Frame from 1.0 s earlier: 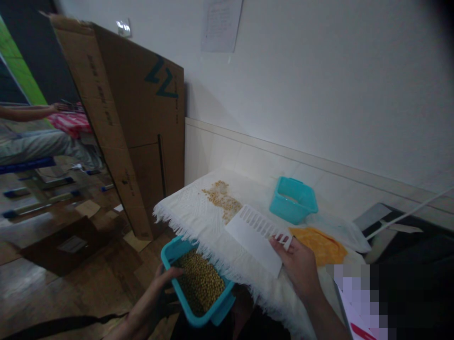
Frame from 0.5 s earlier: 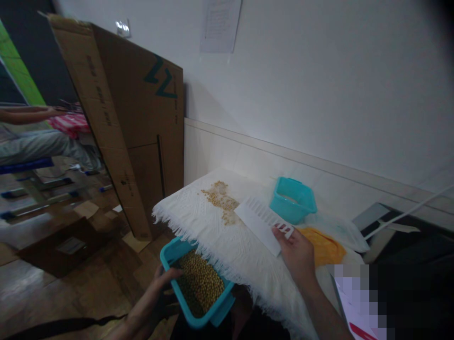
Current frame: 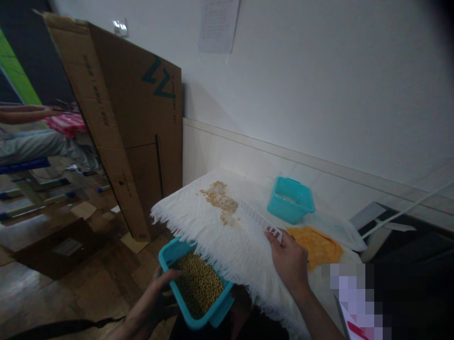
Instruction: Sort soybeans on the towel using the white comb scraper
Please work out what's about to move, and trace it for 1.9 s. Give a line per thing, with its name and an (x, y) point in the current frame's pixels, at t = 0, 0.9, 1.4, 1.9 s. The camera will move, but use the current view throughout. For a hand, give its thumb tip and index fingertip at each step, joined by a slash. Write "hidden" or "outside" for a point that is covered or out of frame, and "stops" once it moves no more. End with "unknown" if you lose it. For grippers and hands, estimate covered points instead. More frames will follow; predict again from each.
white comb scraper: (257, 227) (248, 236) (244, 235) (243, 240)
right hand: (268, 230)/(267, 231) (261, 245)/(259, 245) (257, 242)/(255, 242) (257, 245)/(254, 246)

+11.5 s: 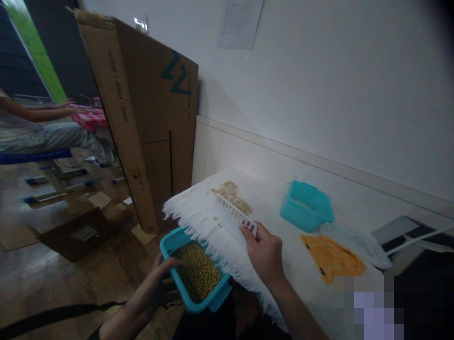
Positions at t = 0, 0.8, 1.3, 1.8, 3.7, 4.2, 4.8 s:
white comb scraper: (233, 220) (224, 227) (212, 243) (241, 228) (268, 215) (267, 220) (270, 237)
teal tub of soybeans: hidden hidden hidden (192, 266) (194, 270) (195, 271) (205, 284)
right hand: (244, 224)/(241, 228) (235, 232)/(230, 233) (231, 246)/(224, 247) (250, 226)/(248, 231) (274, 216)/(273, 224) (277, 228)/(275, 230) (284, 247)/(278, 244)

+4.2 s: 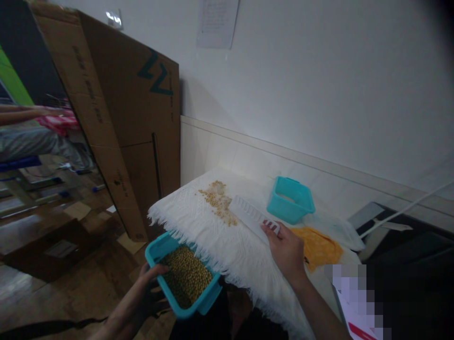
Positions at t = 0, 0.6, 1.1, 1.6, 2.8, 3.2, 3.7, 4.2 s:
white comb scraper: (253, 217) (256, 234) (263, 242) (258, 245) (250, 243) (247, 247) (244, 256) (245, 261)
teal tub of soybeans: (184, 277) (194, 289) (197, 292) hidden (194, 287) stops
left hand: (174, 263)/(165, 259) (179, 272)/(174, 267) (182, 273)/(178, 268) unknown
right hand: (262, 224)/(261, 226) (267, 242)/(264, 240) (274, 252)/(271, 249) (271, 257)/(267, 254) (263, 251)/(259, 250) (259, 256)/(254, 254) (257, 262)/(249, 262) (258, 279)/(250, 272)

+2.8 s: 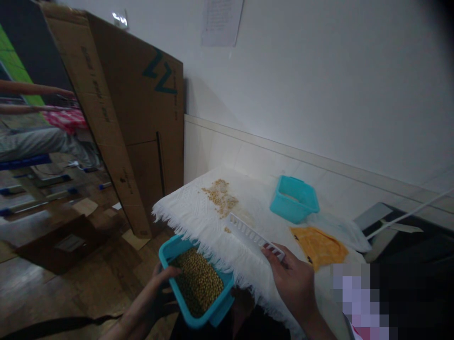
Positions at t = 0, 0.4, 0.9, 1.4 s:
white comb scraper: (253, 241) (249, 244) (246, 253) (247, 258)
right hand: (265, 248)/(262, 247) (261, 253)/(256, 251) (259, 259)/(251, 259) (260, 276)/(252, 270)

